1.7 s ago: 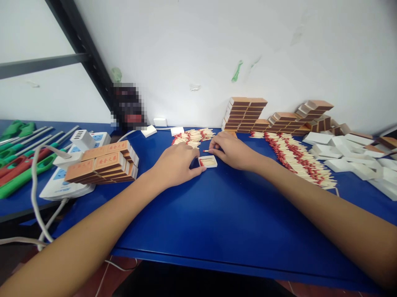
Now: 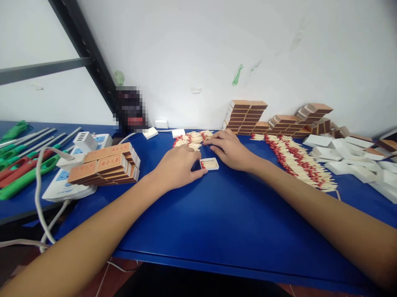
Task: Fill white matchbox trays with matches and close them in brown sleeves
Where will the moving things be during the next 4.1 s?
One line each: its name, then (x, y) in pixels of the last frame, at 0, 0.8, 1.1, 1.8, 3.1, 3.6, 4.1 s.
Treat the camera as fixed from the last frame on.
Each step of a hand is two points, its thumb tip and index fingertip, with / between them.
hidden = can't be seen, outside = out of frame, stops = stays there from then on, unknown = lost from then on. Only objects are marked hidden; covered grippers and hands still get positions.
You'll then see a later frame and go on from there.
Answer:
red-tipped match: hidden hidden hidden hidden (212, 142) (212, 146) (208, 159)
right hand: (211, 146)/(202, 145) (212, 146)/(215, 149) (213, 147)/(215, 148) (210, 147)/(214, 149) (216, 142)/(215, 140) (215, 144)/(216, 147) (209, 155)/(214, 160)

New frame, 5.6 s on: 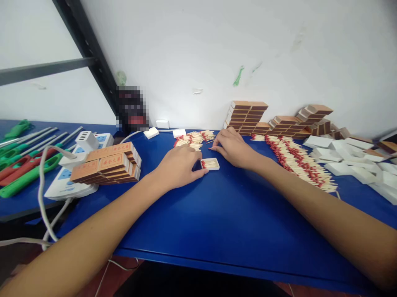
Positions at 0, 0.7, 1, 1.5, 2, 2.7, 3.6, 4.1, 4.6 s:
red-tipped match: hidden hidden hidden (210, 144) (211, 146) (208, 159) hidden hidden hidden
right hand: (211, 145)/(215, 149) (216, 143)/(210, 142) (215, 144)/(210, 145) (214, 143)/(213, 143) (215, 143)/(215, 146) (210, 157)/(210, 162) (209, 160)/(209, 162) (215, 143)/(208, 140) (214, 145)/(215, 147)

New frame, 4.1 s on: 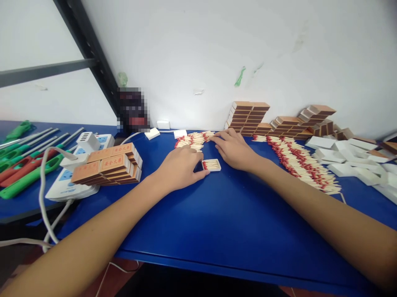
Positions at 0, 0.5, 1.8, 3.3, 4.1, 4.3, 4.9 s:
right hand: (216, 144)/(209, 140) (215, 146)/(216, 148) (211, 159)/(213, 163) (212, 164)/(221, 167) (212, 162)/(219, 166) (209, 160)/(213, 164) (209, 159)/(213, 162)

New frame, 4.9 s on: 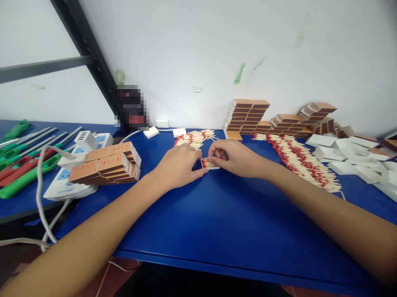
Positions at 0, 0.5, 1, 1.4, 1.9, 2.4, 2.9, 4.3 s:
red-tipped match: hidden (212, 140) (215, 143) (212, 155) (210, 161) hidden hidden hidden
right hand: (209, 158)/(212, 161) (214, 140)/(215, 141) (217, 143)/(220, 148) (217, 157)/(222, 159) (215, 165)/(219, 166) (208, 166)/(212, 167) (210, 167)/(212, 168) (277, 97)/(279, 101)

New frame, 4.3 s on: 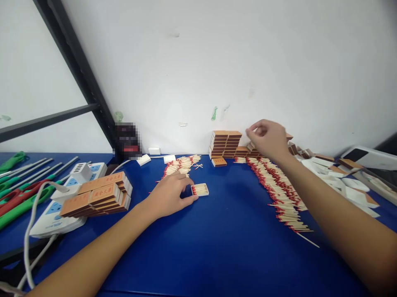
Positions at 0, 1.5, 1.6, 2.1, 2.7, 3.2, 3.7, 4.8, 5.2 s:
white matchbox tray: (200, 190) (202, 192) (203, 192) (203, 191) (202, 189) (200, 201) (199, 199) hidden hidden
brown matchbox sleeve: hidden (224, 188) (224, 190) (219, 189) (212, 188) (204, 197) (202, 196) (233, 158) (230, 161)
left hand: (196, 196)/(193, 189) (199, 199)/(195, 193) (200, 200)/(196, 191) (200, 197)/(198, 191) (207, 200)/(206, 187) (210, 215)/(201, 189) (213, 211)/(204, 192) (205, 200)/(207, 193) (205, 201)/(206, 194)
right hand: (247, 130)/(250, 133) (222, 198)/(219, 187) (223, 200)/(219, 185) (218, 196)/(215, 187) (215, 195)/(209, 182) (211, 205)/(197, 183) (211, 206)/(193, 191) (235, 161)/(232, 156) (234, 163)/(231, 161)

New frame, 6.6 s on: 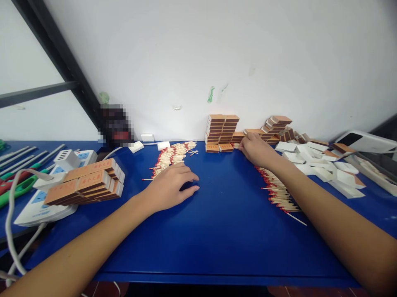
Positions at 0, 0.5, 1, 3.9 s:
right hand: (239, 145)/(240, 147) (236, 149)/(232, 145) (229, 149)/(229, 150) (263, 146)/(266, 147)

